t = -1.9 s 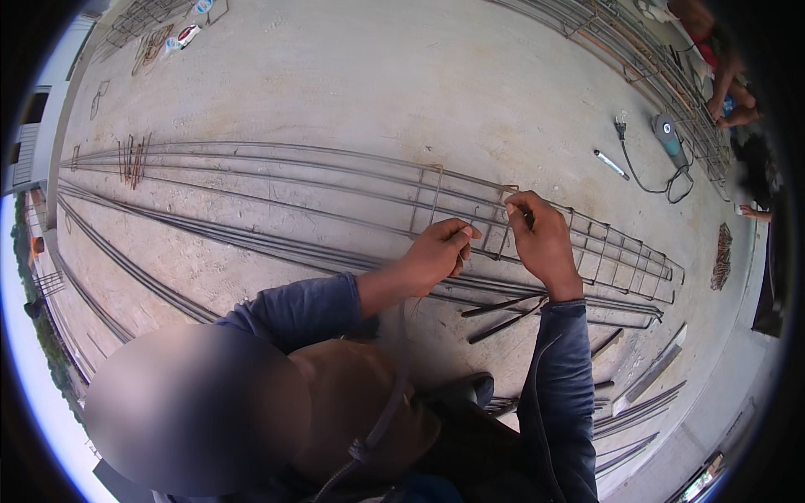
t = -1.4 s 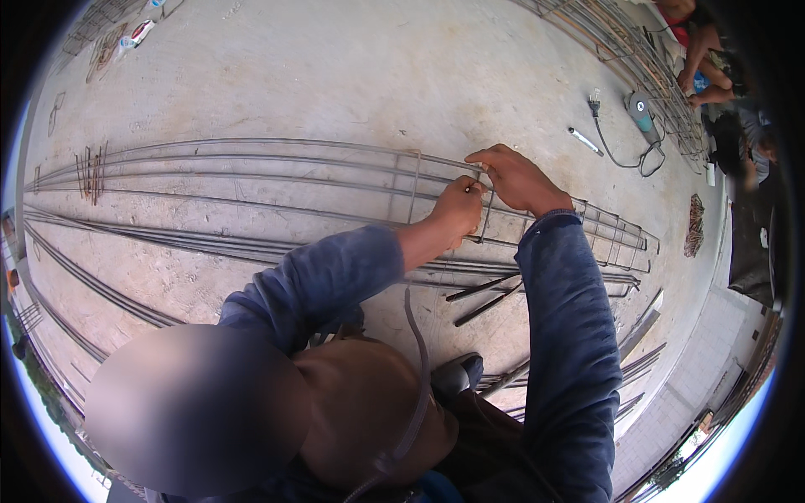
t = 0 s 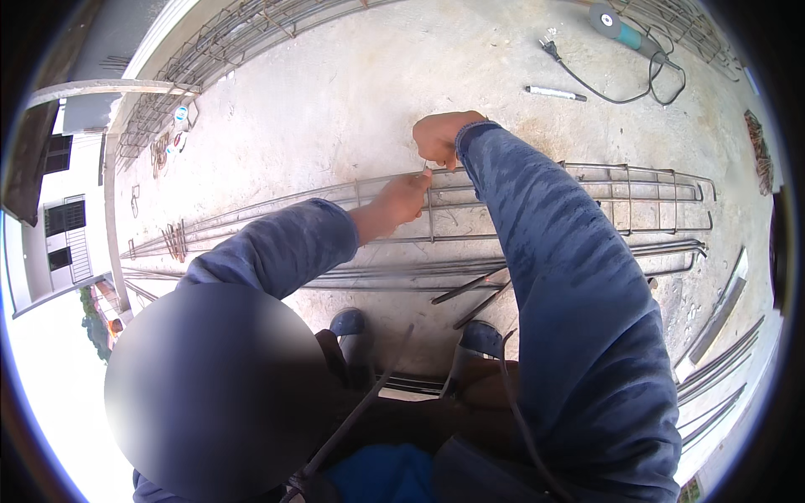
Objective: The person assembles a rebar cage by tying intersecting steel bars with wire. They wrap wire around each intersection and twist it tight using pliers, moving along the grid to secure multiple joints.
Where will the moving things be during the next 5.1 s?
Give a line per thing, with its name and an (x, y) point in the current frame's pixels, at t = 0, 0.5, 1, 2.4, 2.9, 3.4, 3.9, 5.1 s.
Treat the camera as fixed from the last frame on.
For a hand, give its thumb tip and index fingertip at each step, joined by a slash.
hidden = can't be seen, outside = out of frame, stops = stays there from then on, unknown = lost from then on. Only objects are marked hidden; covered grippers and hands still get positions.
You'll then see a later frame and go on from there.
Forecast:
thin tie wire strands: (428, 169) (433, 166) (435, 167) (432, 166) (429, 160) (436, 163) (399, 107) (443, 163)
left hand: (433, 174)/(428, 194) (436, 169)/(440, 181) (435, 170)/(435, 185) (428, 172)/(414, 174) (418, 174)/(413, 174) (420, 175)/(421, 176) (423, 150)/(420, 143) (435, 168)/(433, 167)
right hand: (441, 154)/(446, 162) (435, 152)/(444, 156) (440, 168)/(445, 167) (455, 182)/(442, 177) (441, 180)/(443, 174) (443, 181)/(449, 181) (449, 167)/(439, 166) (467, 171)/(462, 170)

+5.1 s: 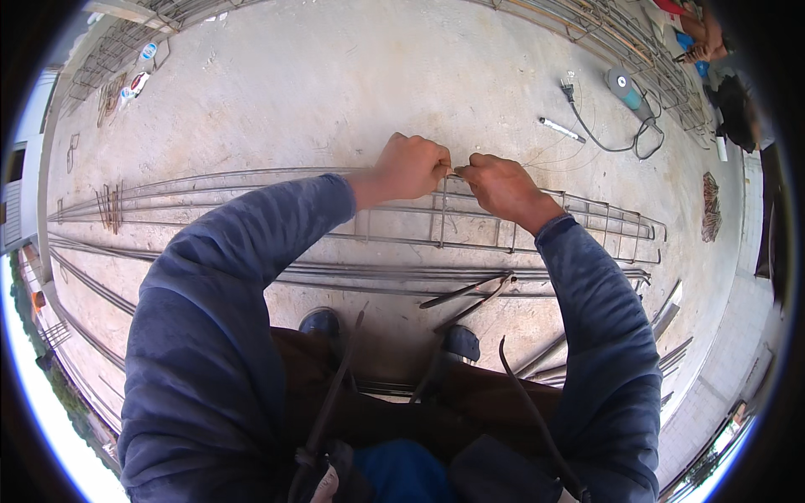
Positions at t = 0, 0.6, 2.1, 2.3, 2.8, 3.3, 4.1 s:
long-handled steel pliers: (472, 296) (472, 296) (487, 297) (544, 324) (515, 156) (486, 137) (479, 139)
thin tie wire strands: (453, 169) (447, 157) (468, 106) (476, 117) (457, 99) (440, 105) (459, 104)
left hand: (445, 172)/(440, 170) (430, 165)/(421, 176) (471, 134)/(465, 135) (477, 151)/(473, 152) (465, 131)/(463, 142) (454, 127)/(459, 142) (468, 129)/(465, 143)
right hand: (476, 182)/(469, 179) (453, 156)/(451, 155) (477, 298)/(486, 296) (539, 329)/(540, 321) (534, 168)/(538, 163) (508, 135)/(514, 126) (486, 121)/(475, 111)

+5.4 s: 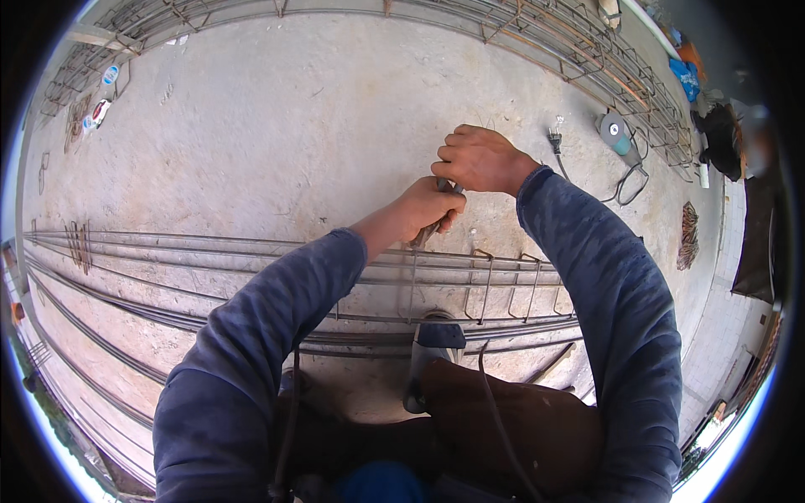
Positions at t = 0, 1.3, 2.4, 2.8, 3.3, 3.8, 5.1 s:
long-handled steel pliers: (438, 207) (456, 185) (457, 207) (441, 211) (522, 237) (530, 341) (439, 359)
thin tie wire strands: (450, 191) hidden (483, 112) (478, 101) (452, 115) (533, 313) (334, 307)
rectangular steel stirrup: (333, 300) (333, 300) (333, 300) (333, 300) (333, 300) (333, 300) (334, 271)
left hand: (465, 208)/(456, 211) (485, 208)/(449, 188) (485, 205)/(470, 205) (481, 193)/(469, 195) (464, 124)/(458, 133) (539, 324)/(530, 332) (346, 308)/(329, 294)
right hand: (452, 174)/(450, 173) (465, 167)/(467, 171) (469, 168)/(462, 164) (462, 162)/(463, 160) (517, 283)/(531, 277) (498, 364)/(504, 379) (328, 250)/(335, 224)

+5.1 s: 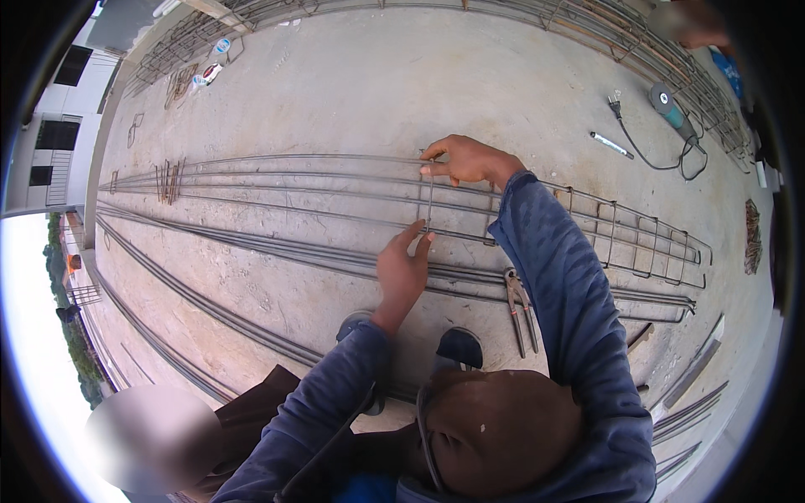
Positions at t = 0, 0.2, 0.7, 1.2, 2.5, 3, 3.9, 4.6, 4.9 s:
left hand: (432, 234)/(417, 223) (427, 233)/(418, 225) (423, 234)/(417, 226) (427, 234)/(421, 227) (419, 232)/(411, 222) (417, 231)/(401, 233) (412, 230)/(417, 230) (422, 233)/(431, 234) (424, 234)/(428, 226)
right hand: (422, 172)/(428, 160) (417, 172)/(427, 161) (420, 172)/(434, 167) (421, 170)/(430, 160) (421, 225)/(431, 222) (414, 227)/(422, 229) (422, 222)/(431, 179) (416, 209)/(421, 201) (416, 211)/(420, 201)

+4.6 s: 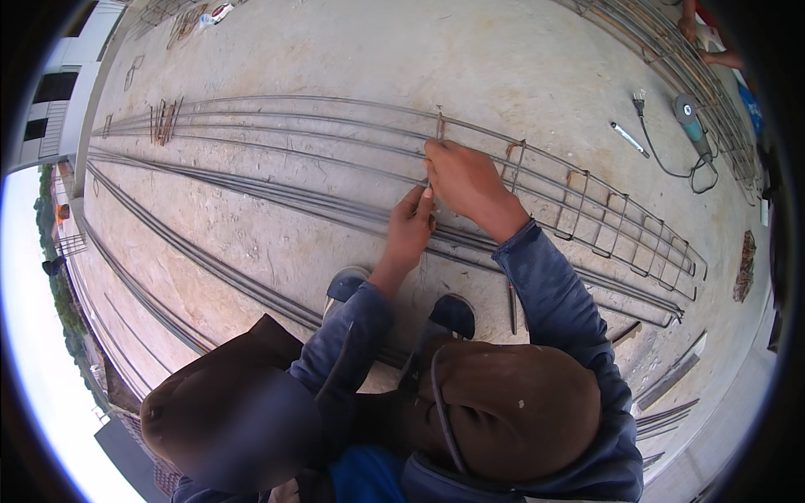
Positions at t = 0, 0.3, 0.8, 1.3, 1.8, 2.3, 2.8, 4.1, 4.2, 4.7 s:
left hand: (431, 191)/(440, 194) (432, 193)/(437, 186) (432, 196)/(436, 201) (422, 195)/(431, 196) (424, 193)/(428, 206) (424, 193)/(420, 198) stops
right hand: (430, 165)/(436, 158) (429, 168)/(434, 158) (428, 195)/(438, 201) (428, 189)/(426, 205) (426, 192)/(424, 210) (428, 204)/(426, 212) (425, 196)/(419, 204) (446, 180)/(441, 177) (446, 180)/(440, 178) (450, 186)/(443, 178)

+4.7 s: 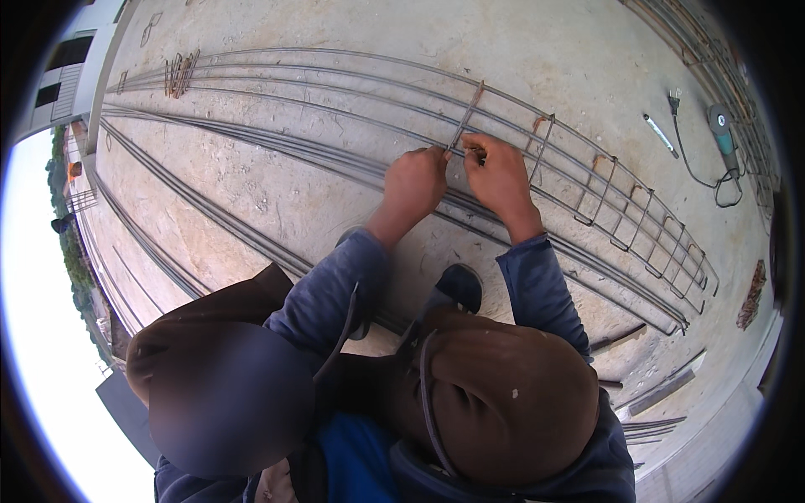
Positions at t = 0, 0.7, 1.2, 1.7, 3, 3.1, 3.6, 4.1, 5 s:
long-handled steel pliers: (531, 249) (531, 249) (531, 249) (531, 249) (531, 249) (531, 249) (531, 249) (539, 264) (500, 174)
thin tie wire strands: (450, 152) (443, 163) (442, 161) (449, 150) (462, 173) (462, 172) (448, 187) (457, 175) (470, 189)
left hand: (446, 155)/(438, 163) (447, 153)/(434, 163) (442, 154)/(428, 162) (437, 152)/(440, 144) (460, 163)/(459, 160) (459, 163)/(460, 159) (441, 188)/(437, 184) (453, 168)/(465, 183) (469, 187)/(481, 199)
right hand: (471, 152)/(464, 143) (436, 179)/(433, 169) (447, 171)/(444, 175) (472, 171)/(468, 159) (460, 185)/(460, 185) (457, 185)/(458, 183) (446, 220)/(461, 199) (526, 290)/(538, 283) (528, 216)/(534, 210)

